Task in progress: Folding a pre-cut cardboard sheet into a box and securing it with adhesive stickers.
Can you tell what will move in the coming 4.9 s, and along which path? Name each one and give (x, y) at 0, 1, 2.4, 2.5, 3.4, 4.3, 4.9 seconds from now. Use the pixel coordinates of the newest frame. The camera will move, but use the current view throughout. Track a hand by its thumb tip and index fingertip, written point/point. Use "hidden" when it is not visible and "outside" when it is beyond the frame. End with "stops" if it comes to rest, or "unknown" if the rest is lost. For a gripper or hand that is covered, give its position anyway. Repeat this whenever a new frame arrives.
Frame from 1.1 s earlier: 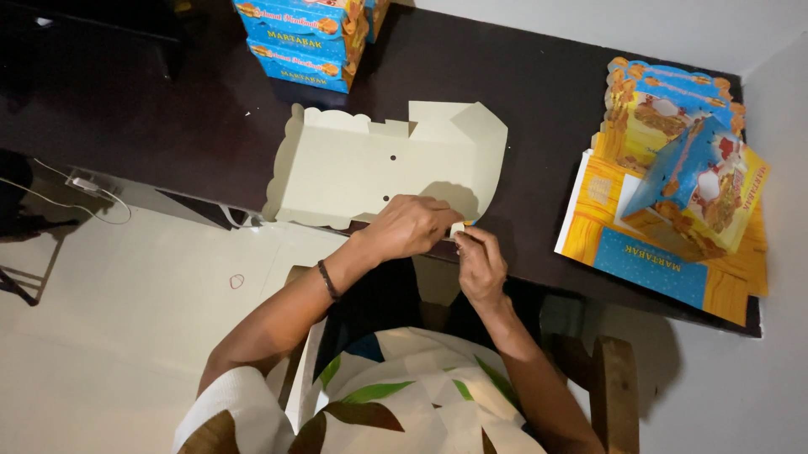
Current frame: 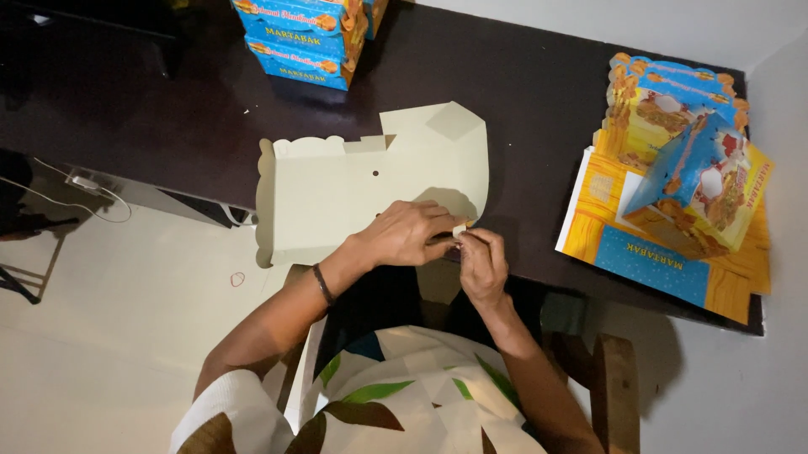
left hand: (451, 246)/(458, 227) (453, 241)/(455, 232) (445, 236)/(460, 231) (443, 236)/(459, 230) (437, 236)/(454, 231) (444, 231)/(452, 233) (444, 234)/(441, 238)
right hand: (466, 240)/(460, 234) (468, 237)/(465, 233) (467, 226)/(468, 219) (466, 225)/(468, 222) (469, 228)/(469, 223) (468, 228)/(470, 225) (465, 233)/(465, 229)

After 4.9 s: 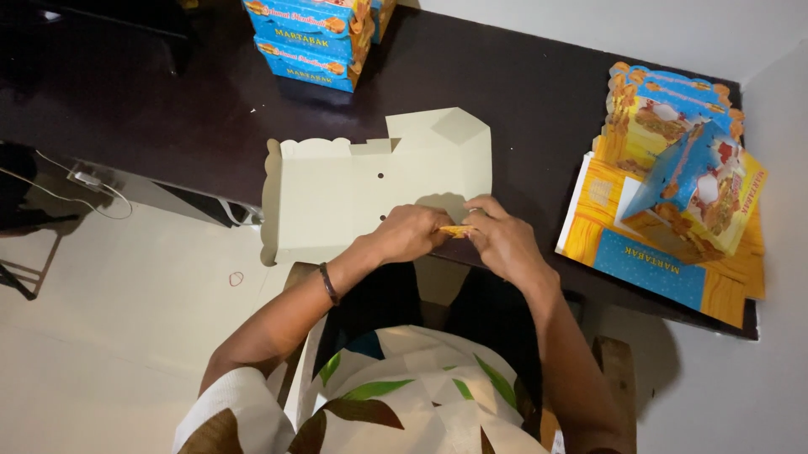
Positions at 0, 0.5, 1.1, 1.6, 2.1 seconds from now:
left hand: (446, 235)/(444, 239) (446, 231)/(445, 234) (417, 234)/(421, 206) (421, 224)/(426, 217) (423, 223)/(428, 221)
right hand: (467, 234)/(468, 230) (461, 228)/(465, 230) (470, 226)/(477, 228) (479, 215)/(489, 220) (481, 220)/(486, 219)

